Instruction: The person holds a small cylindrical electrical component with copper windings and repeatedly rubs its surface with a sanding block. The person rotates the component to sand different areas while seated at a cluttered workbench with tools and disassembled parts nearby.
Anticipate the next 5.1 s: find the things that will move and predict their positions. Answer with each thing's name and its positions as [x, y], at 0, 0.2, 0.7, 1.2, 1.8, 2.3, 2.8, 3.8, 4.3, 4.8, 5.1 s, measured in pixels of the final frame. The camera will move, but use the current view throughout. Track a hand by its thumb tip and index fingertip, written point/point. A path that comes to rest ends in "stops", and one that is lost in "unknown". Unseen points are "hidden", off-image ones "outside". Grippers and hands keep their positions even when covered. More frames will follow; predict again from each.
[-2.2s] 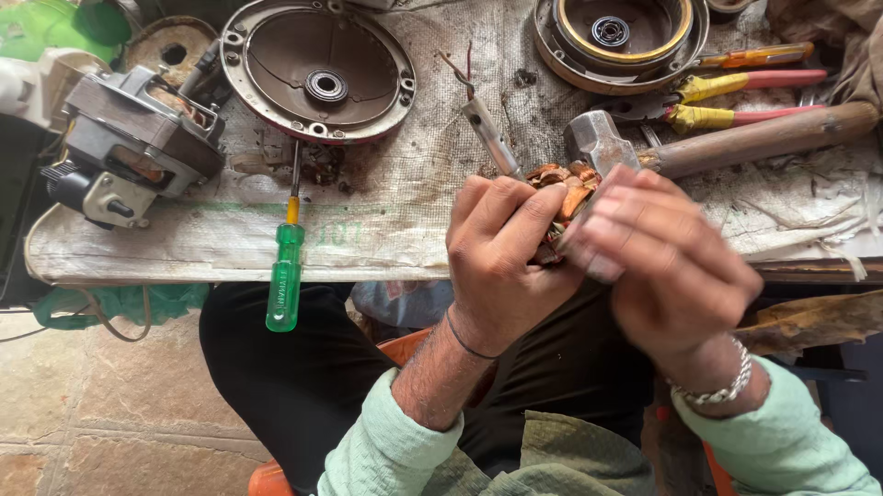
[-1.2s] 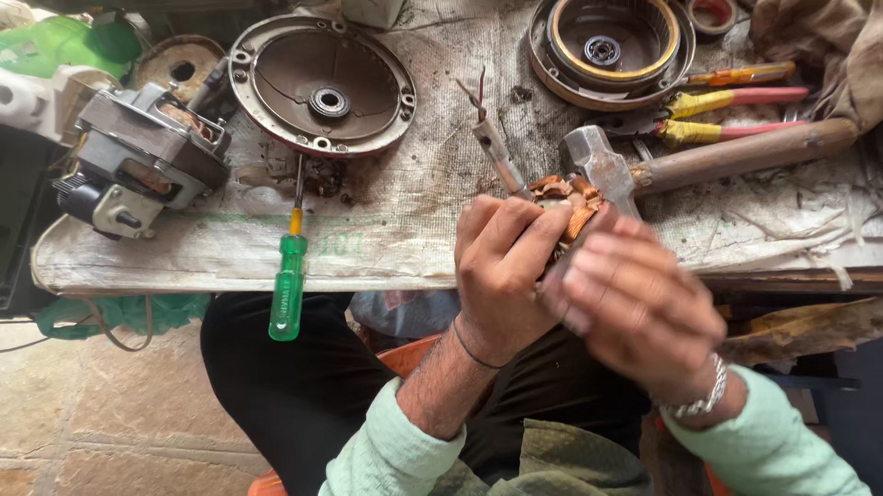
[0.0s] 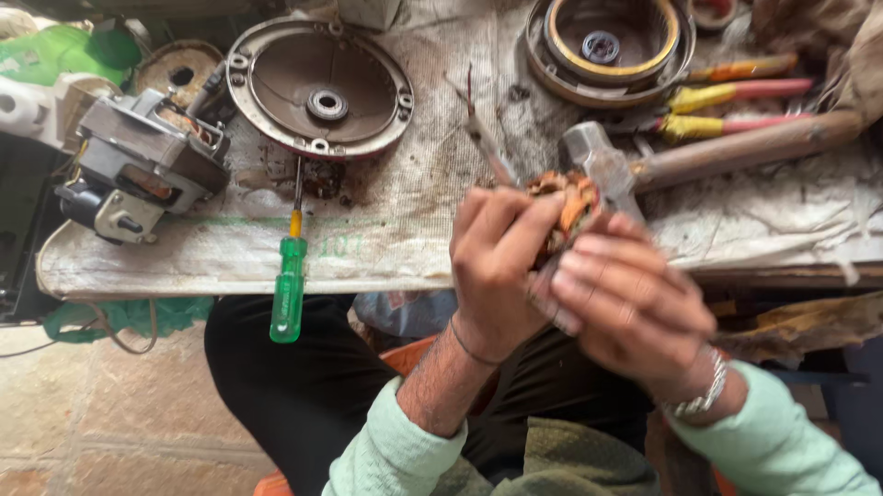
folded dark red sandpaper: [566, 265] [705, 204] [738, 162] [717, 157] [778, 214] [720, 175] [675, 222] [608, 214] [599, 232] [579, 240] [608, 202]
left hand: [590, 241]/[563, 193] [609, 235]/[560, 197] [606, 233]/[543, 179] [614, 231]/[559, 181] [609, 233]/[560, 185] [609, 233]/[559, 182] [606, 230]/[558, 172] [588, 235]/[575, 182] [583, 242]/[565, 184] [578, 244]/[558, 183] [579, 232]/[549, 197]
right hand: [565, 278]/[561, 270] [680, 188]/[682, 180] [755, 162]/[769, 161] [708, 164]/[772, 109] [790, 176]/[761, 161] [787, 165]/[718, 129] [658, 203]/[677, 187] [602, 256]/[580, 240] [608, 255]/[580, 243] [585, 250]/[562, 248] [624, 227]/[595, 232]

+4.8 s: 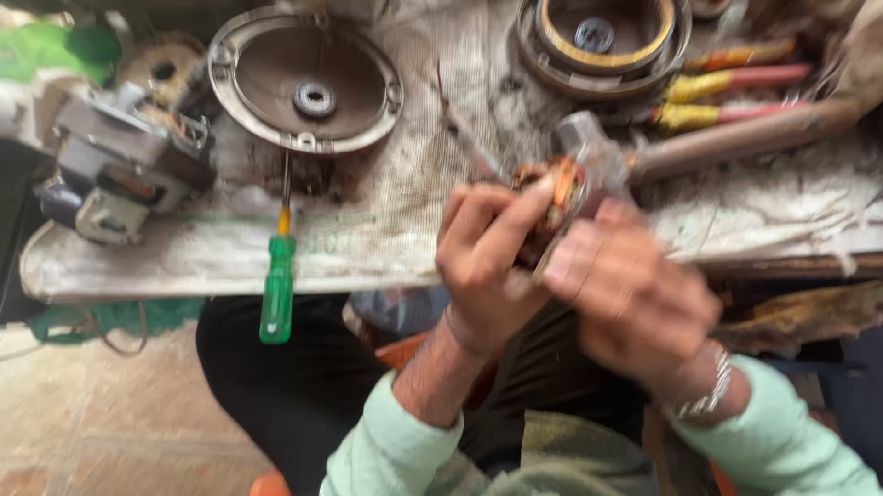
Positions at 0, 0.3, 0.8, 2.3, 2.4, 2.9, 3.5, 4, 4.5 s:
copper-wound motor stator with shaft: [542, 204] [544, 210] [538, 215] [542, 219] [535, 216] [534, 217] [532, 215] [532, 225] [542, 219]
folded dark red sandpaper: [574, 234] [603, 195] [588, 213] [602, 194] [576, 227] [600, 192] [651, 178] [609, 211] [605, 201]
left hand: [573, 238]/[552, 177] [574, 226]/[543, 191] [570, 234]/[541, 198] [578, 238]/[540, 212] [571, 239]/[538, 207] [569, 233]/[529, 204] [575, 226]/[529, 169] [577, 234]/[542, 187] [581, 244]/[558, 190]
right hand: [580, 244]/[556, 243] [620, 220]/[590, 226] [616, 222]/[590, 218] [615, 225]/[584, 230] [606, 236]/[574, 240] [616, 200]/[592, 200] [645, 187]/[653, 178] [604, 213]/[613, 197] [595, 242]/[569, 239]

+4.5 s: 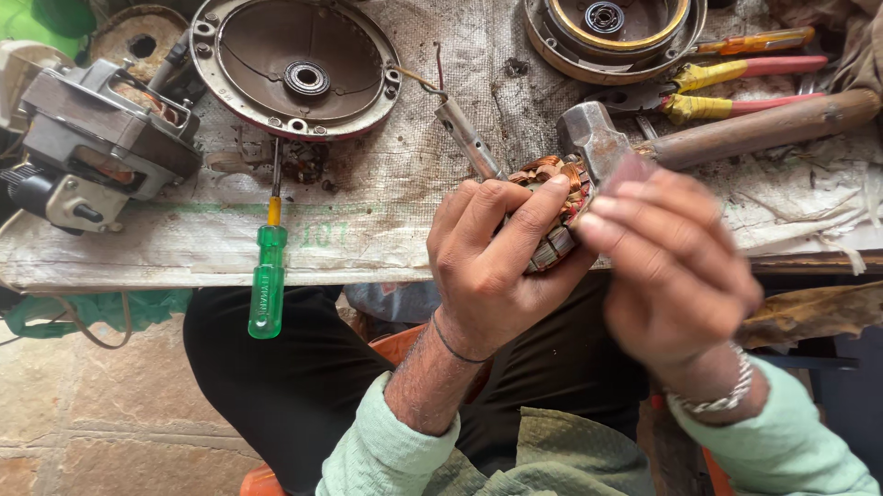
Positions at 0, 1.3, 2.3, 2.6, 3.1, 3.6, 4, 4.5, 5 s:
folded dark red sandpaper: [611, 193] [595, 199] [675, 173] [653, 191] [685, 204] [670, 223] [659, 219] [664, 165] [671, 161]
left hand: [583, 237]/[562, 180] [587, 248]/[559, 188] [584, 223]/[559, 182] [586, 223]/[554, 181] [613, 235]/[599, 174] [609, 247]/[602, 183] [608, 233]/[574, 166] [587, 225]/[532, 153] [587, 226]/[532, 154]
right hand: [599, 236]/[572, 232] [619, 253]/[576, 247] [676, 178]/[682, 165] [648, 194]/[655, 178] [703, 208]/[703, 193] [663, 245]/[616, 236] [681, 214]/[680, 202] [667, 198]/[721, 94] [663, 206]/[745, 105]

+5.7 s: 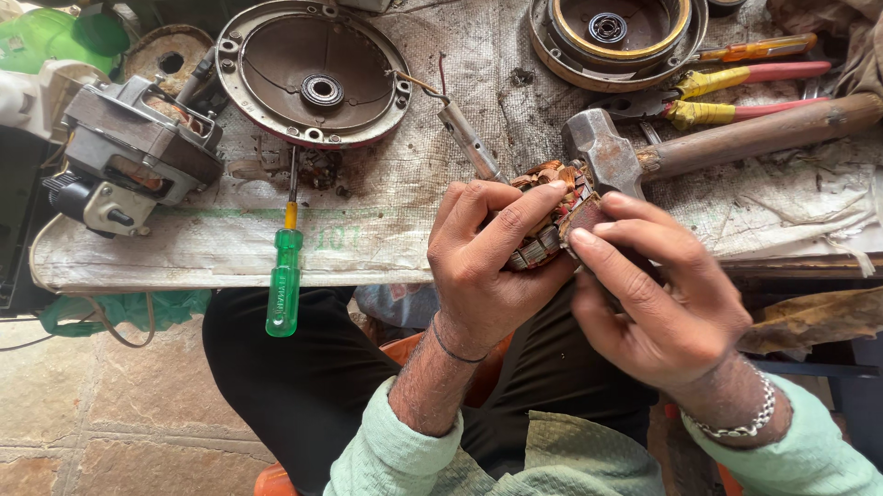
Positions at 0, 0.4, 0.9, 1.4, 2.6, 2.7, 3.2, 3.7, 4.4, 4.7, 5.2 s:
folded dark red sandpaper: [596, 231] [587, 248] [580, 241] [595, 224] [574, 250] [581, 224] [551, 271] [573, 253] [587, 227] [584, 230] [558, 266]
left hand: [572, 241]/[556, 185] [579, 249]/[565, 193] [570, 242]/[561, 187] [583, 241]/[569, 190] [581, 241]/[571, 186] [578, 237]/[572, 187] [589, 223]/[562, 184] [575, 237]/[555, 185] [573, 232]/[558, 188] [569, 234]/[562, 189] [582, 227]/[567, 182]
right hand: [596, 266]/[582, 239] [598, 263]/[583, 242] [592, 255]/[571, 233] [607, 238]/[582, 229] [592, 248]/[574, 242] [599, 242]/[578, 238] [592, 263]/[563, 259] [596, 237]/[579, 238] [616, 228]/[595, 226] [598, 228]/[583, 228] [594, 249]/[569, 243]

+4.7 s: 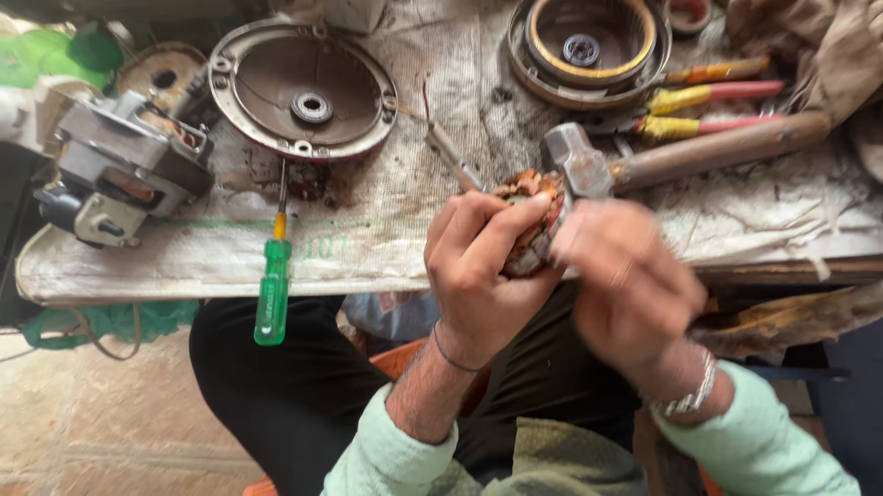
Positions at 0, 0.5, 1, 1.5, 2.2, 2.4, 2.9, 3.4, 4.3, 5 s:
copper-wound motor stator with shaft: [526, 222] [528, 220] [525, 219] [528, 221] [522, 219] [513, 221] [487, 223] [480, 220] [498, 219] [503, 220]
folded dark red sandpaper: [564, 238] [540, 273] [555, 249] [567, 223] [529, 272] [510, 279] [481, 285] [496, 255] [532, 228] [532, 248]
left hand: [551, 242]/[542, 199] [562, 236]/[547, 193] [556, 245]/[545, 196] [563, 240]/[547, 199] [544, 239]/[533, 194] [547, 239]/[522, 200] [519, 242]/[492, 198] [501, 239]/[485, 200] [531, 233]/[518, 194] [530, 242]/[517, 191]
right hand: [577, 236]/[562, 236] [574, 256]/[550, 250] [577, 248]/[553, 250] [589, 241]/[563, 238] [553, 275]/[532, 264] [541, 284]/[519, 267] [511, 298]/[491, 272] [512, 292]/[493, 269] [541, 263]/[525, 253] [560, 247]/[539, 242]

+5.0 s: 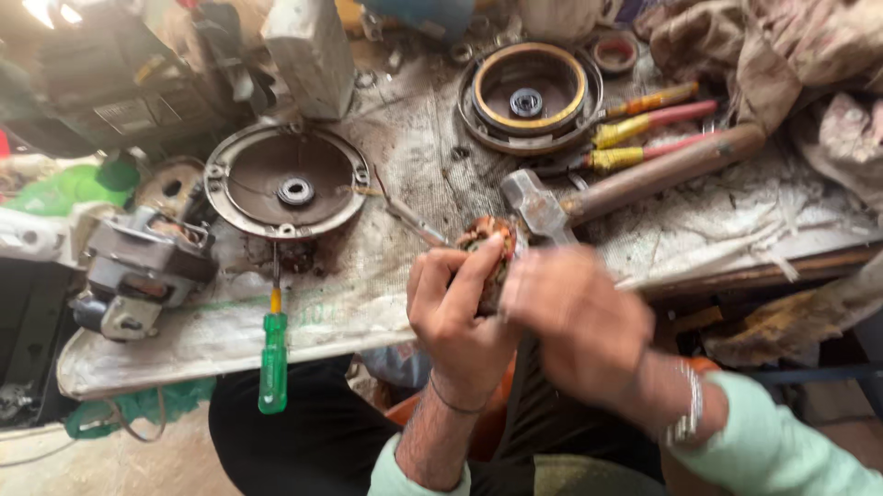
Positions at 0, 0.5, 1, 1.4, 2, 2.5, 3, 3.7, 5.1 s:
copper-wound motor stator with shaft: [486, 260] [499, 257] [496, 257] [494, 247] [491, 258] [503, 262] [504, 261] [504, 258] [502, 249]
folded dark red sandpaper: [515, 284] [562, 239] [616, 245] [625, 215] [616, 223] [553, 276] [542, 283] [557, 258] [539, 249]
left hand: [516, 277]/[493, 232] [545, 258]/[505, 223] [557, 270]/[482, 234] [541, 260]/[476, 220] [539, 266]/[480, 223] [541, 277]/[504, 228] [536, 280]/[508, 229] [558, 272]/[525, 221] [534, 264]/[512, 214]
right hand: [543, 278]/[519, 277] [570, 236]/[558, 220] [591, 232]/[589, 213] [644, 195]/[627, 188] [617, 212]/[609, 199] [548, 266]/[540, 254] [570, 266]/[541, 256] [580, 252]/[553, 240] [545, 251]/[538, 234]

